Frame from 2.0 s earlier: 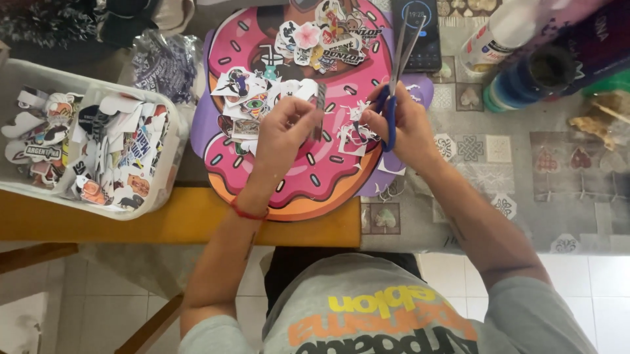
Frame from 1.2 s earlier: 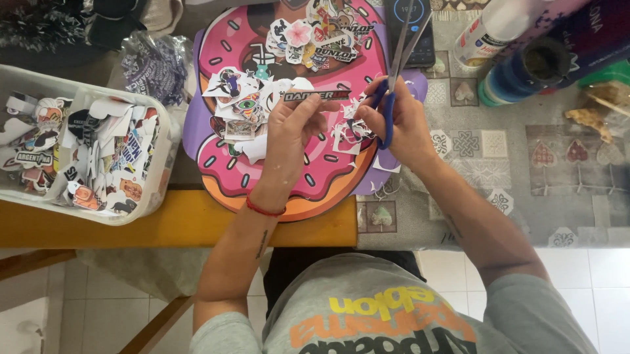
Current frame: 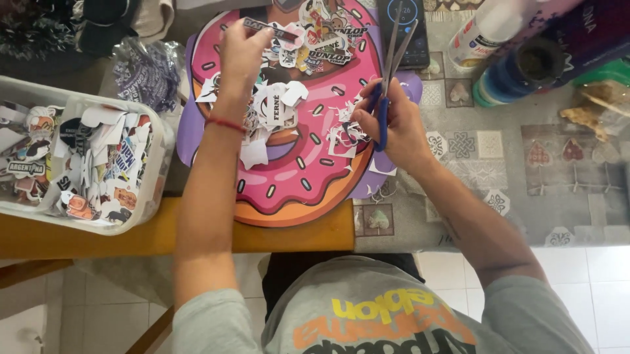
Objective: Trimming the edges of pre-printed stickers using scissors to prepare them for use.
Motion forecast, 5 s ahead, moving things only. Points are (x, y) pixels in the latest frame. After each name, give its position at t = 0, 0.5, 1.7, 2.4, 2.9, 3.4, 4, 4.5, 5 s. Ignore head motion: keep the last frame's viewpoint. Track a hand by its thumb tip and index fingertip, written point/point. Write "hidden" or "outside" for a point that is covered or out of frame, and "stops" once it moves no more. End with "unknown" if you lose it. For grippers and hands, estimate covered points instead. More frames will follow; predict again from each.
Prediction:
blue-handled scissors: (386, 85) (383, 88) (361, 94) (378, 85) (383, 80) stops
dark jersey-shaped sticker: hidden hidden (314, 74) (341, 101) (348, 109) (350, 108) stops
left hand: (271, 32)/(267, 43) (284, 63)/(270, 48) (304, 74)/(308, 87) (332, 100)/(339, 105) (345, 114)/(349, 120) (323, 92)/(344, 109) (327, 94)/(341, 119) (341, 113)/(346, 115) (347, 116)/(347, 122)
right hand: (356, 112)/(363, 97) (353, 114)/(362, 99) (339, 128)/(340, 112) (354, 114)/(354, 108) (361, 107)/(359, 108) (363, 106)/(362, 108) stops

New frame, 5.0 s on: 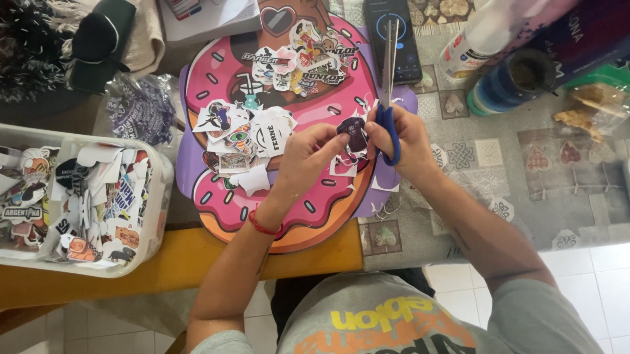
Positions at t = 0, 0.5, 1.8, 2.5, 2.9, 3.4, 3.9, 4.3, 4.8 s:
blue-handled scissors: (386, 100) (372, 111) (348, 152) stops
dark jersey-shaped sticker: (352, 134) (327, 117) (324, 118) (325, 117) (325, 118) (326, 118) (325, 118) (329, 123) (330, 125)
left hand: (347, 138)/(348, 143) (322, 123)/(326, 133) (317, 119)/(318, 129) (317, 121)/(320, 131) (319, 122)/(322, 131) (321, 122)/(325, 131) (318, 122)/(322, 131) (324, 127)/(325, 135) (325, 128)/(327, 136)
right hand: (364, 126)/(365, 127) (350, 143)/(352, 140) (338, 188)/(346, 177) (339, 189)/(348, 180) (341, 187)/(349, 179) (340, 184)/(344, 177) (341, 185)/(346, 178) (345, 188)/(353, 179) (343, 189)/(353, 181)

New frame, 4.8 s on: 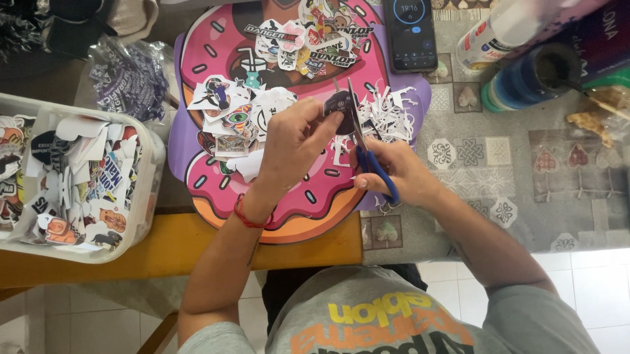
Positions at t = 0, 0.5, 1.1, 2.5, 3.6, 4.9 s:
dark jersey-shaped sticker: (340, 112) (344, 112) (343, 112) (348, 117) (366, 123) (362, 123)
left hand: (334, 115)/(335, 124) (337, 117)/(337, 125) (335, 117)/(338, 124) (345, 123)/(343, 131) (353, 131)/(352, 136) (343, 126)/(346, 131)

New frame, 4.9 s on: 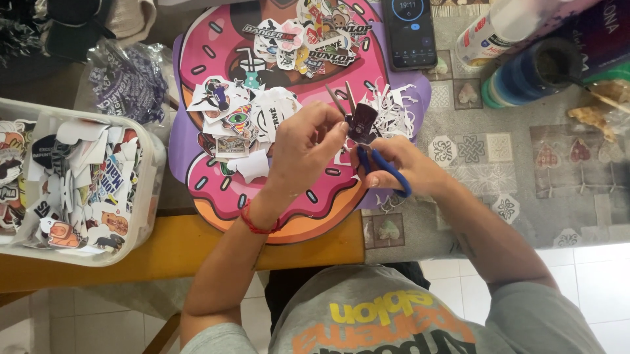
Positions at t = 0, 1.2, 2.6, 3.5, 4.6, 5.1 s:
blue-handled scissors: (359, 140) (409, 113) (353, 143) (353, 141) (384, 115) (383, 122)
dark jersey-shaped sticker: (361, 122) (364, 138) (353, 136) (354, 133) (356, 133) (366, 131)
left hand: (342, 125)/(345, 130) (352, 129)/(356, 133) (336, 119)/(339, 126) (337, 118)/(339, 125) (362, 144)/(353, 139) (365, 132)/(365, 133)
right hand: (356, 186)/(363, 175) (370, 137)/(379, 115) (347, 179)/(353, 171) (345, 180)/(352, 174) (366, 145)/(365, 143) (361, 149)/(364, 151)

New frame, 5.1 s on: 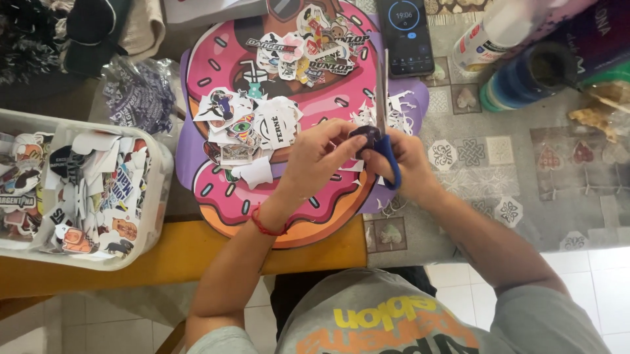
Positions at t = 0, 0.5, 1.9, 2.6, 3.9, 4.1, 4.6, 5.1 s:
blue-handled scissors: (382, 128) (364, 137) (360, 140) (359, 139) (357, 142) stops
dark jersey-shaped sticker: (365, 137) (341, 129) (337, 127) (337, 126) (334, 124) stops
left hand: (363, 138)/(364, 139) (337, 120)/(340, 127) (333, 120)/(335, 127) stops
right hand: (360, 154)/(364, 156) (351, 171)/(347, 157) (349, 177)/(355, 169) (349, 175)/(353, 169) (349, 181)/(353, 172) stops

